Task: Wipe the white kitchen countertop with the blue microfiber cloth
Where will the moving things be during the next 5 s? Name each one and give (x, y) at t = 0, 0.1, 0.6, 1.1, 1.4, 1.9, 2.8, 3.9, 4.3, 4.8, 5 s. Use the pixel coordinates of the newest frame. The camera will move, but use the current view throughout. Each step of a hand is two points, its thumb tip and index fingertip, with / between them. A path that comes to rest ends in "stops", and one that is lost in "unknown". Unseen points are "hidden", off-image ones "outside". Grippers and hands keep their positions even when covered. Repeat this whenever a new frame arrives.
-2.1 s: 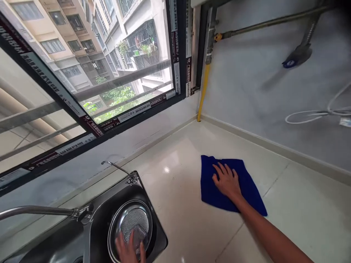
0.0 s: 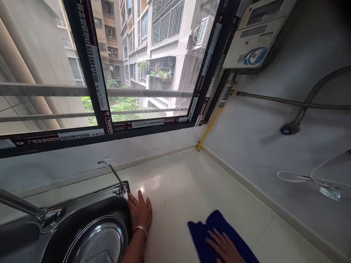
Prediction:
blue microfiber cloth: (219, 243) (230, 242) (229, 212) (195, 185) (173, 191) (179, 235) (177, 190) (239, 239) (198, 248) (174, 197) (179, 185)
right hand: (220, 256)/(209, 237) (223, 248)/(214, 230) (219, 200)/(219, 192) (186, 177)/(188, 171) (163, 187)/(161, 177) (176, 258)/(158, 243) (168, 184)/(165, 176) (226, 224)/(228, 213) (188, 240)/(181, 220) (165, 192)/(161, 181) (171, 180)/(169, 172)

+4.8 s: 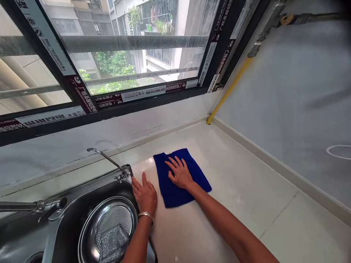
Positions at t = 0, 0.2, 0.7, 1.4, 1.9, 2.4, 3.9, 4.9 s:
blue microfiber cloth: (180, 178) (185, 164) (233, 164) (288, 218) (280, 256) hidden (199, 165) (258, 205)
right hand: (170, 172)/(165, 162) (176, 159)/(173, 151) (224, 155)/(225, 149) (276, 201)/(279, 193) (263, 248)/(269, 230) unknown

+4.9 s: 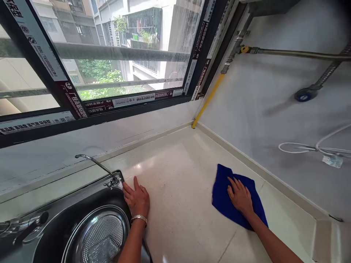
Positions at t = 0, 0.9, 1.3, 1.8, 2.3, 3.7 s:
blue microfiber cloth: (237, 198) (260, 253) (260, 225) (234, 184) (206, 160) (158, 206)
left hand: (140, 187)/(134, 176) (140, 184)/(134, 176) (140, 184)/(134, 176) (140, 185)/(135, 176) (139, 186)/(134, 177) (127, 189)/(124, 182)
right hand: (229, 187)/(229, 179) (247, 244)/(253, 226) (248, 207)/(252, 199) (226, 173)/(232, 169) (198, 152)/(204, 148) (144, 215)/(134, 200)

